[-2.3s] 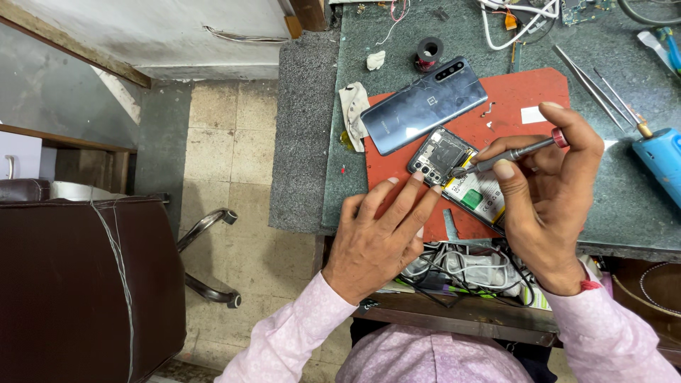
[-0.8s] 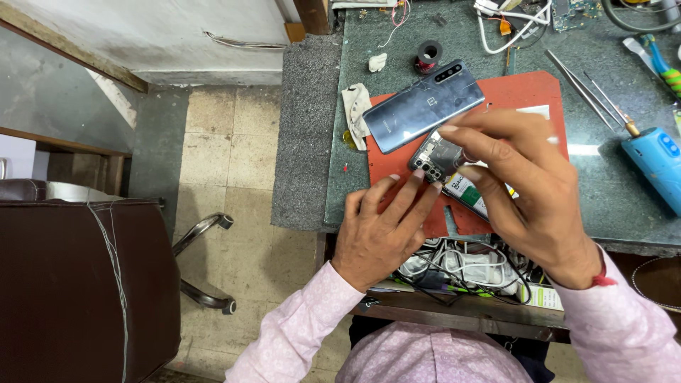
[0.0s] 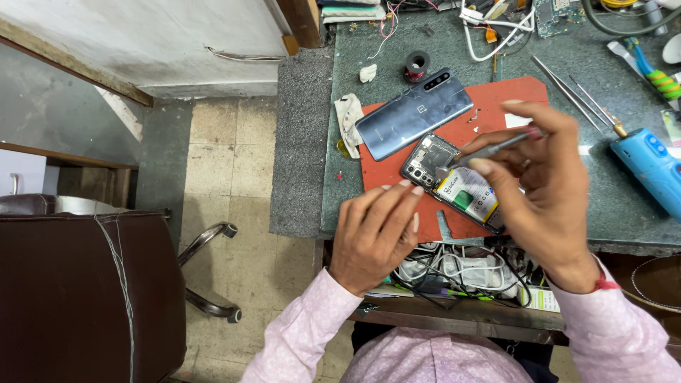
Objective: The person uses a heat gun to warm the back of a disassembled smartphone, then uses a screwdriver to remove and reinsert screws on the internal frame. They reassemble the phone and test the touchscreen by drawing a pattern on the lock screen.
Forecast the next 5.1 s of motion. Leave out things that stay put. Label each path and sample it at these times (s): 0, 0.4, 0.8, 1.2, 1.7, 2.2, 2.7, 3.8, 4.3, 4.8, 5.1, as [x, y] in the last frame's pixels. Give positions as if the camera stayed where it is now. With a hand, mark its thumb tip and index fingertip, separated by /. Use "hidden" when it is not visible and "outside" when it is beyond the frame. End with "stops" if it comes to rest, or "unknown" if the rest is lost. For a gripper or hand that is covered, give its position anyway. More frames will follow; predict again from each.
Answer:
silver precision screwdriver with red cap: [492, 150] [510, 152] [507, 158] [510, 157] [516, 163] [515, 168] [504, 172] [504, 156] [500, 156] stops
left hand: [416, 216]/[417, 187] [435, 193]/[432, 165] [446, 189]/[444, 174] [444, 181]/[439, 174] [428, 173]/[432, 177] [432, 172]/[433, 179] [427, 174]/[425, 176] [395, 194]/[400, 163] [381, 188]/[398, 159] [383, 184]/[406, 159] [389, 178]/[407, 160]
right hand: [478, 162]/[510, 106] [497, 163]/[541, 110] [496, 171]/[536, 114] [498, 170]/[538, 115] [507, 169]/[553, 139] [506, 172]/[556, 153] [497, 179]/[541, 158] [487, 160]/[530, 139] [483, 162]/[527, 142] stops

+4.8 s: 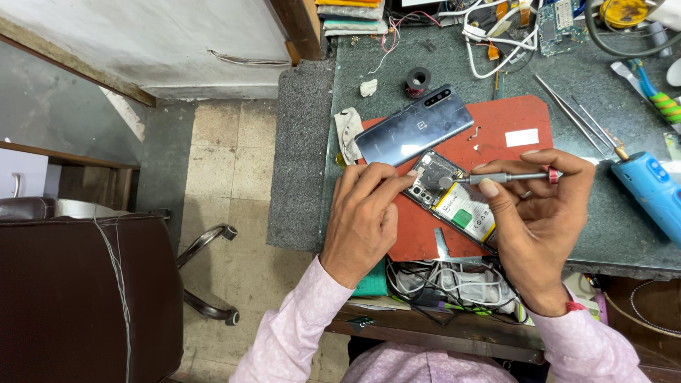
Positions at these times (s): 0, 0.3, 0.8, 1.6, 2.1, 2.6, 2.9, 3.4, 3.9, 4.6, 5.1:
opened smartphone with exposed battery: [456, 200] [456, 200] [456, 200] [456, 200] [460, 197] [484, 180] [492, 180] [494, 179] [500, 185] [503, 192] [508, 195]
silver precision screwdriver with red cap: [502, 178] [500, 178] [525, 171] [545, 178] stops
left hand: [385, 201]/[409, 177] [391, 195]/[409, 178] [389, 198]/[409, 173] [373, 199]/[388, 165] [430, 220]/[377, 166] [475, 193]/[468, 138] [488, 188]/[484, 147] [491, 187]/[488, 149] [494, 197]/[492, 166] [494, 205]/[496, 168] [501, 211]/[500, 175]
right hand: [487, 182]/[529, 164] [483, 183]/[526, 165] [510, 173]/[547, 168] [462, 236]/[507, 172] [457, 219]/[483, 187] [484, 203]/[513, 158] [507, 180]/[536, 138] [500, 175]/[522, 141] [500, 187]/[520, 158] [496, 192]/[522, 162] [505, 202]/[524, 169]

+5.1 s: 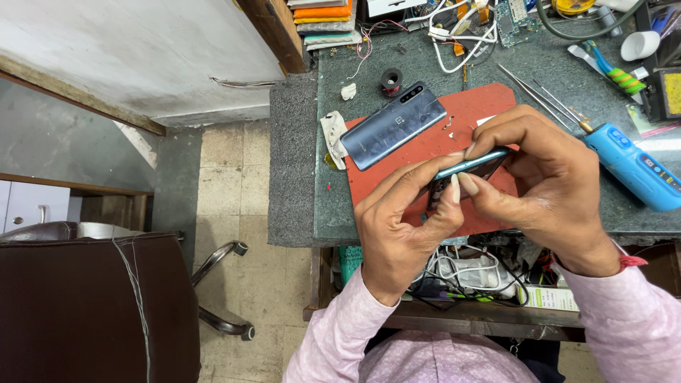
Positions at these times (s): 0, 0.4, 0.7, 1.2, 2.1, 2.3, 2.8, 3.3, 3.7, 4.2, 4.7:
opened smartphone with exposed battery: [468, 176] [469, 176] [468, 175] [451, 169] [438, 165] [425, 167] [427, 189] [445, 196] stops
silver precision screwdriver with red cap: [496, 156] [496, 156] [496, 156] [496, 156] [496, 156] [496, 156] [511, 155] [523, 150] [442, 167] [417, 163] [410, 177]
small shiny rectangular metal blade: [485, 120] [485, 120] [485, 120] [485, 120] [485, 120] [485, 120] [465, 156] [486, 153] [412, 174] [400, 166] [395, 202]
left hand: [457, 187]/[451, 155] [459, 186]/[453, 155] [458, 183]/[451, 159] [419, 162]/[424, 135] [403, 155]/[402, 126] [385, 153]/[381, 126] [378, 180]/[375, 159] [386, 177]/[387, 163] [379, 176]/[380, 162] stops
right hand: [465, 182]/[476, 149] [465, 183]/[475, 151] [462, 180]/[474, 149] [470, 154]/[470, 117] [496, 131]/[497, 91] [495, 168]/[519, 141] [528, 162]/[530, 151] [530, 156]/[568, 141] [463, 168]/[468, 130] [442, 165]/[432, 132] [428, 174]/[413, 149]

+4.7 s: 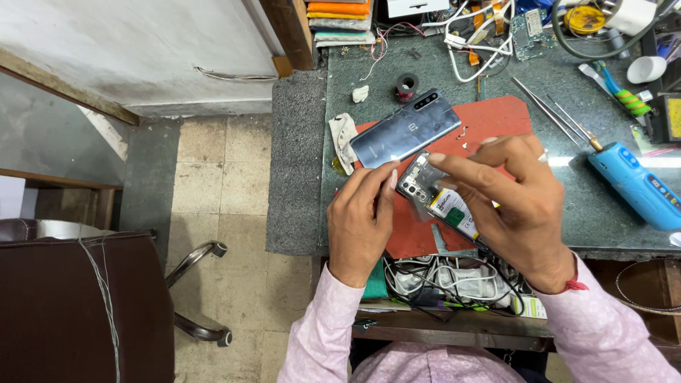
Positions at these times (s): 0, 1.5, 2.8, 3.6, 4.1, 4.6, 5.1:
silver precision screwdriver with red cap: [441, 183] [460, 174] [581, 126] [578, 133] stops
small shiny rectangular metal blade: [420, 209] [408, 183] [518, 127] stops
left hand: [391, 181]/[394, 162] [398, 185]/[401, 169] [481, 144]/[484, 124] [490, 159]/[496, 143] [489, 153]/[489, 142] [493, 152]/[482, 144] [462, 123]/[448, 127]
right hand: [449, 179]/[439, 152] [458, 177]/[440, 147] [550, 130]/[602, 112] [536, 134]/[596, 118] [536, 140]/[600, 127] [534, 136]/[593, 130] [534, 141]/[592, 131]

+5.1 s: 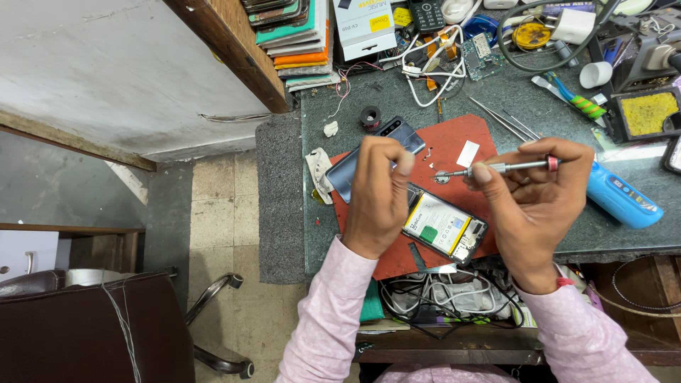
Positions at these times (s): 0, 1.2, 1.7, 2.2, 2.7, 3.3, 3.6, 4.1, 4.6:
silver precision screwdriver with red cap: [497, 168] [483, 179] [484, 179] [484, 179] [481, 182] [422, 170] [405, 168] [403, 172] [383, 176]
left hand: [410, 158]/[402, 161] [407, 162]/[409, 173] [409, 161]/[410, 171] [411, 162]/[410, 171] [413, 163]/[410, 168] [350, 188]/[350, 178] [382, 215]/[381, 195] [376, 211]/[371, 202] [371, 211]/[369, 201]
right hand: [481, 166]/[529, 153] [475, 183]/[523, 176] [475, 181]/[525, 174] [477, 181]/[526, 178] [472, 186]/[518, 178] [426, 170]/[427, 136] [413, 168]/[401, 135] [411, 181]/[394, 142] [400, 187]/[375, 154]

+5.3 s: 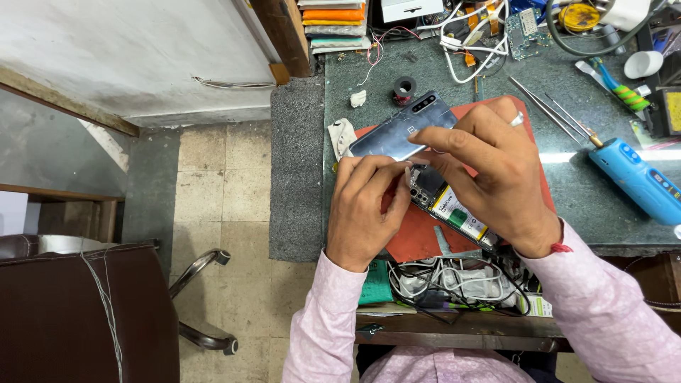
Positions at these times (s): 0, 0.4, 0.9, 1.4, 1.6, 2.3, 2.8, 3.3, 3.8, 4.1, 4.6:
silver precision screwdriver with red cap: [419, 155] [422, 152] [512, 132] [526, 141] [526, 145] [517, 145] [518, 162] [510, 175] [506, 168] [487, 163] [475, 165]
left hand: [406, 182]/[404, 169] [409, 181]/[405, 167] [429, 170]/[428, 152] [464, 184]/[457, 152] [469, 182]/[468, 154] [463, 175]/[465, 160] [465, 168]/[467, 159] [453, 167]/[454, 163] [421, 149]/[422, 157] [402, 144]/[406, 157] [413, 158]/[412, 153]
right hand: [428, 152]/[414, 132] [429, 157]/[417, 122] [500, 139]/[540, 100] [513, 139]/[560, 117] [511, 141]/[558, 122] [504, 148]/[515, 135] [506, 160]/[525, 156] [493, 170]/[514, 170] [497, 168]/[512, 160] [484, 171]/[492, 156] [481, 174]/[479, 158]

